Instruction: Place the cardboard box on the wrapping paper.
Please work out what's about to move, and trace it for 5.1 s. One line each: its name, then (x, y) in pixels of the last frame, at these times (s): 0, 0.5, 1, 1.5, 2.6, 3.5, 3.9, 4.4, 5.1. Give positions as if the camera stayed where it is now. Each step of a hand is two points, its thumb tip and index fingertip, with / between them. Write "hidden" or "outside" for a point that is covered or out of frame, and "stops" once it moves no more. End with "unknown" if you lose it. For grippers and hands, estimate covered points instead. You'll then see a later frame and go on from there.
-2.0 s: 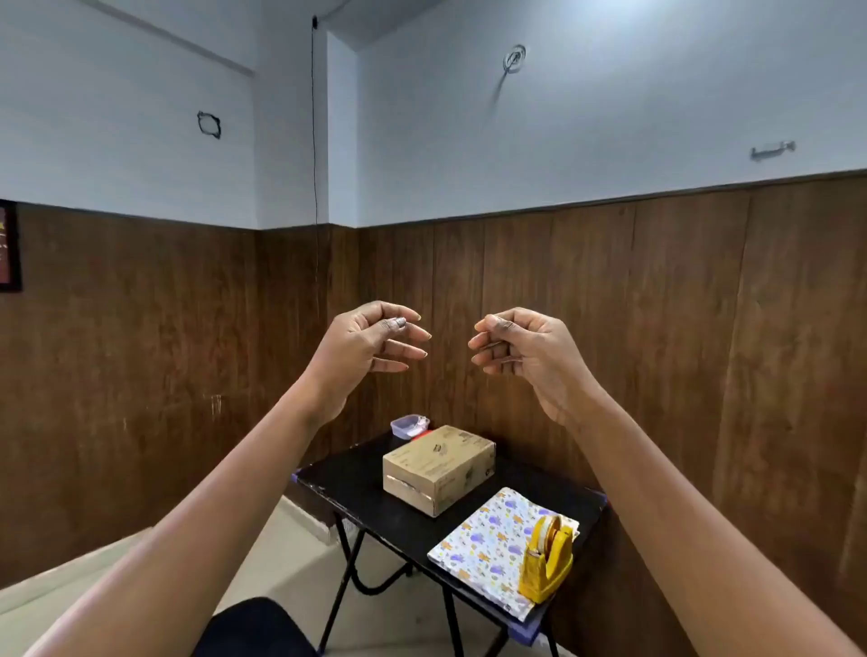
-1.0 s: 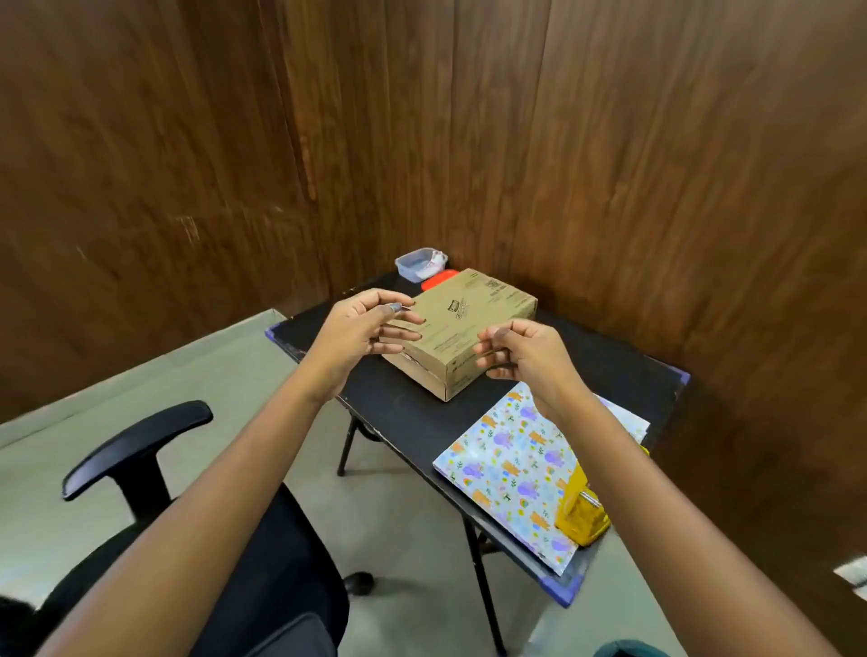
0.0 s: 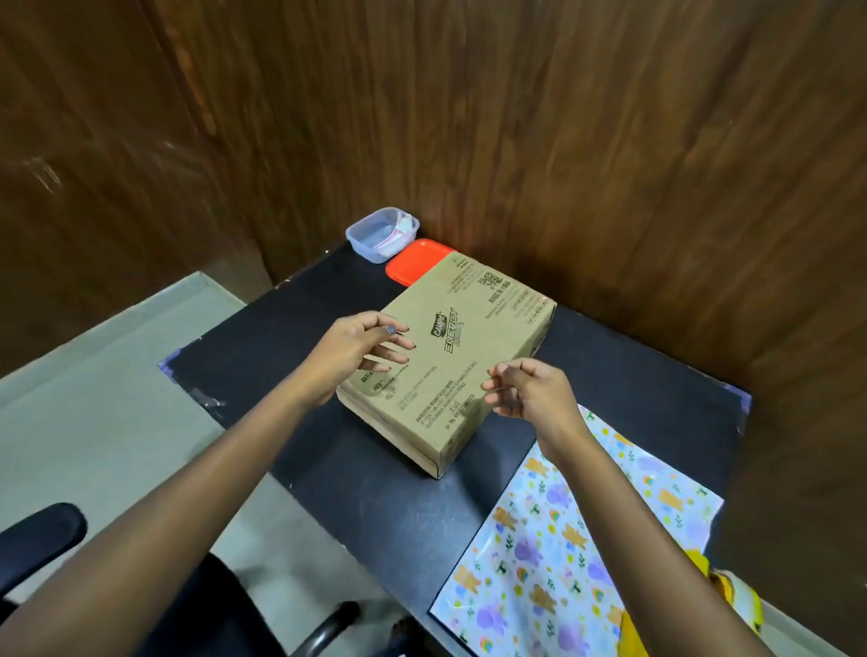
brown cardboard box: (448, 355) (448, 355) (448, 355) (448, 355) (268, 322) stops
patterned wrapping paper: (562, 549) (562, 549) (562, 549) (562, 549) (562, 549) (562, 549) (562, 549) (566, 553) (495, 456)
yellow tape dispenser: (698, 607) (698, 607) (698, 607) (698, 607) (698, 607) (698, 607) (698, 607) (689, 633) (674, 634)
left hand: (394, 327)/(408, 332) (366, 322)/(383, 326) (381, 293)/(393, 297) (386, 300)/(397, 300) (227, 308)/(235, 297) (359, 353)/(373, 349) (484, 481)/(500, 442) (526, 528)/(539, 512) (454, 407)/(457, 404)
right hand: (502, 367)/(492, 376) (480, 377)/(472, 385) (470, 335)/(458, 337) (461, 346)/(446, 343) (291, 332)/(315, 322) (403, 394)/(391, 379) (537, 521)/(530, 505) outside (633, 649)/outside

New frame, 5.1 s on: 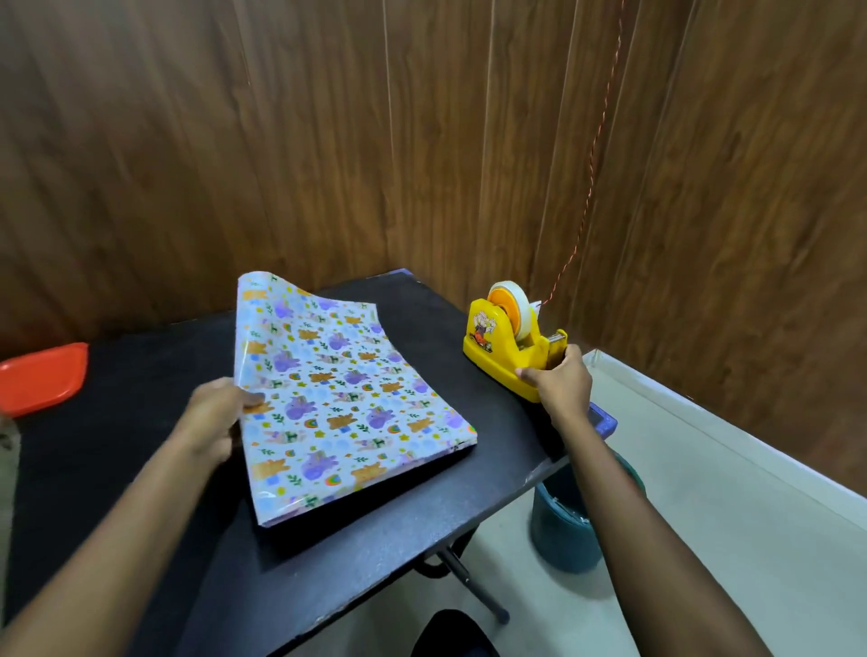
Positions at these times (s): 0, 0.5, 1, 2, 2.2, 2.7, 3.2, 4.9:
patterned wrapping paper: (339, 400) (340, 415) (322, 411) (259, 412) (274, 406) (228, 391) (270, 388) (260, 363)
left hand: (262, 401)/(263, 391) (267, 424)/(266, 417) (384, 489)/(375, 433) (223, 405)/(218, 424) (191, 378)/(192, 404) (21, 396)/(26, 390) (128, 434)/(108, 444) outside
right hand: (514, 366)/(549, 356) (514, 376)/(559, 356) (448, 407)/(442, 407) (340, 387)/(330, 388) (362, 410)/(349, 399) (411, 408)/(409, 404) (408, 340)/(411, 355) (451, 364)/(439, 331)

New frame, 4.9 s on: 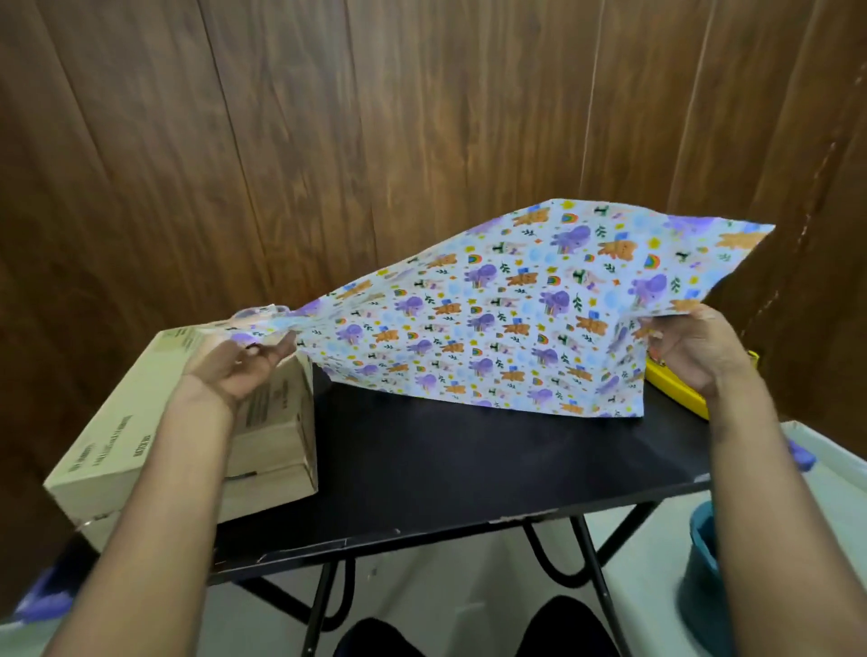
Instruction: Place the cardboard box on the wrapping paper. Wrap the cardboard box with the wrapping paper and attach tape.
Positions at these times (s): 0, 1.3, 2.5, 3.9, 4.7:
brown cardboard box: (169, 427) (169, 427) (169, 427) (437, 380) (451, 362)
patterned wrapping paper: (501, 318) (517, 464) (512, 502) stops
left hand: (250, 346)/(264, 333) (348, 475)/(334, 458) (317, 380)/(332, 372) (394, 347)/(378, 337) (391, 352)/(350, 334)
right hand: (654, 329)/(637, 315) (712, 404)/(693, 412) (401, 397)/(386, 396) (470, 378)/(478, 379) (549, 305)/(555, 302)

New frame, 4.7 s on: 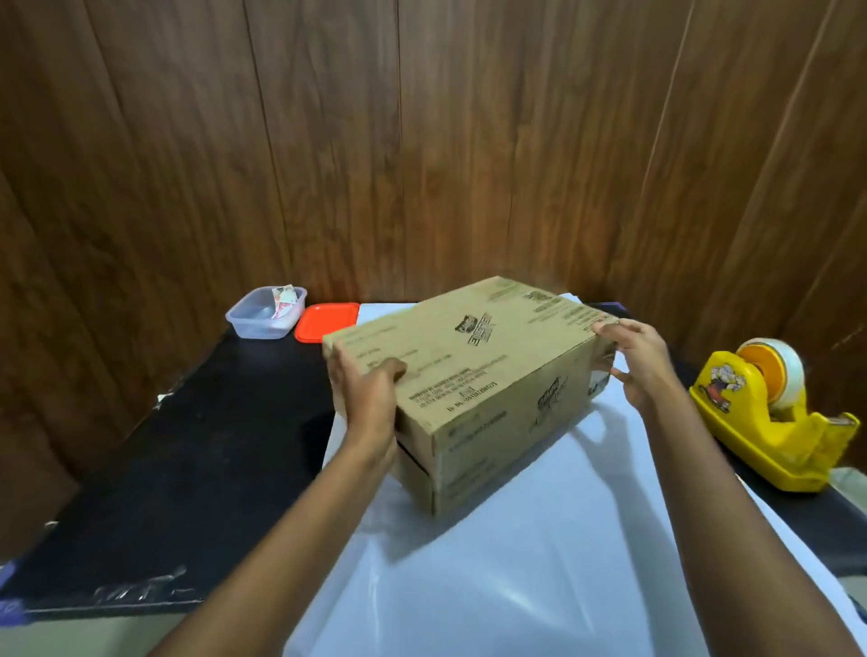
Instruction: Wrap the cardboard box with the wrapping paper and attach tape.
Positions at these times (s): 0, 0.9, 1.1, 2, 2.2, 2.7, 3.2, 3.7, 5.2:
brown cardboard box: (471, 379) (527, 423) (516, 416) (520, 427) (516, 418) (514, 417) (508, 421) (508, 430) (508, 430)
patterned wrapping paper: (542, 494) (542, 494) (542, 494) (542, 494) (542, 494) (542, 494) (542, 494) (542, 494) (434, 285)
left hand: (402, 365)/(360, 337) (418, 393)/(420, 348) (407, 391)/(407, 343) (411, 401)/(404, 351) (408, 391)/(416, 342) (410, 391)/(400, 348) (406, 392)/(400, 348) (403, 339)/(411, 312) (387, 289)/(383, 288)
right hand: (594, 327)/(602, 323) (665, 418)/(690, 421) (645, 410)/(676, 417) (661, 434)/(692, 437) (662, 429)/(692, 432) (654, 428)/(691, 432) (660, 427)/(682, 423) (623, 357)/(626, 358) (476, 284)/(471, 281)

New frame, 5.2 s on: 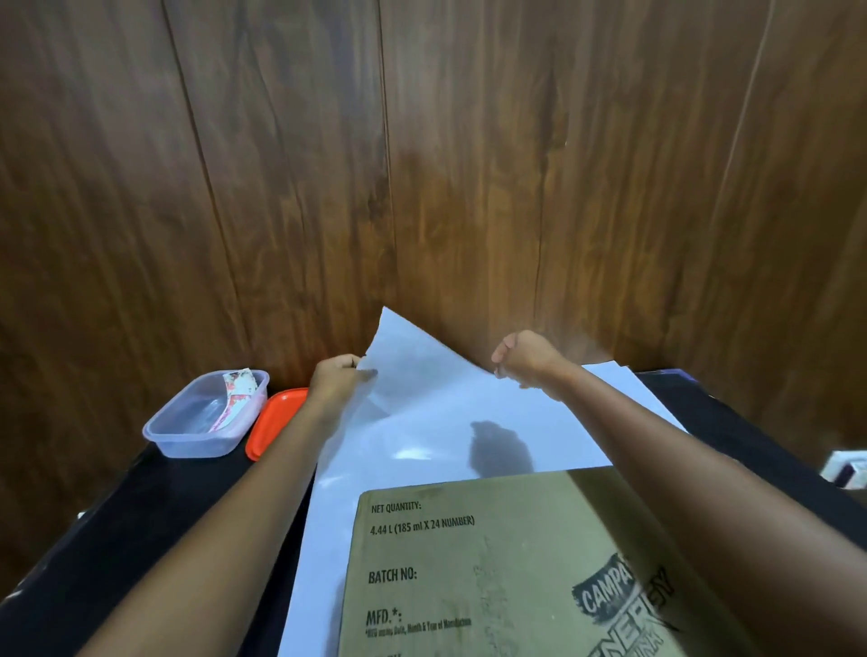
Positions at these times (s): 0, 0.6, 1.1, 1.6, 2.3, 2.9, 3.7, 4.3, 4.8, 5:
brown cardboard box: (522, 576) (522, 576) (522, 576) (522, 576) outside (499, 580) (512, 651) stops
patterned wrapping paper: (454, 427) (510, 393) outside outside (608, 656) (499, 536) (487, 502) (475, 506) (493, 505) (499, 508)
left hand: (376, 378)/(370, 379) (320, 358)/(314, 333) outside outside outside outside/(462, 632) (492, 563)/(450, 559) (401, 450)/(343, 419) (479, 501)/(441, 446) (478, 501)/(440, 449)
right hand: (504, 368)/(495, 364) (558, 302)/(572, 304) (699, 522)/(673, 521) outside outside outside/(584, 571) (508, 429)/(524, 395) (512, 433)/(518, 396) (499, 451)/(499, 411) (552, 442)/(575, 406)

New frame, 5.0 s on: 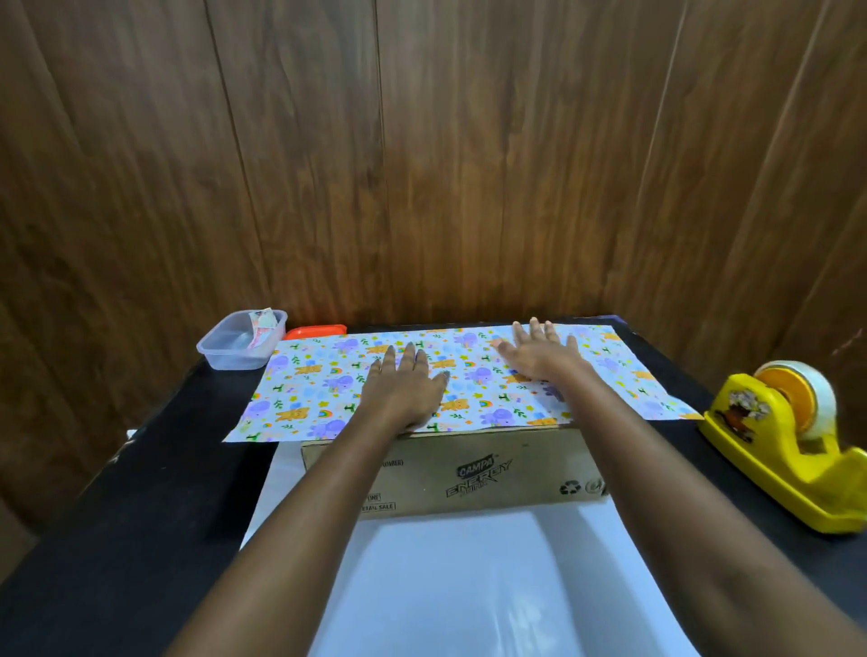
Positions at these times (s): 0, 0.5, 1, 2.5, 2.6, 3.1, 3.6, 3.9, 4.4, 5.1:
brown cardboard box: (461, 455) (461, 455) (466, 452) (480, 465) stops
left hand: (443, 371)/(420, 347) (469, 457)/(442, 384) (460, 460)/(449, 388) (478, 511)/(490, 414) (472, 528)/(480, 416) (466, 532)/(476, 418) (469, 535)/(471, 421) (466, 540)/(469, 424) (468, 524)/(461, 415) (489, 472)/(475, 377)
right hand: (496, 342)/(517, 323) (471, 384)/(462, 362) (515, 478)/(471, 384) outside/(495, 654) outside/(496, 656) outside outside (513, 528)/(503, 516) (523, 390)/(552, 363) (482, 375)/(477, 352)

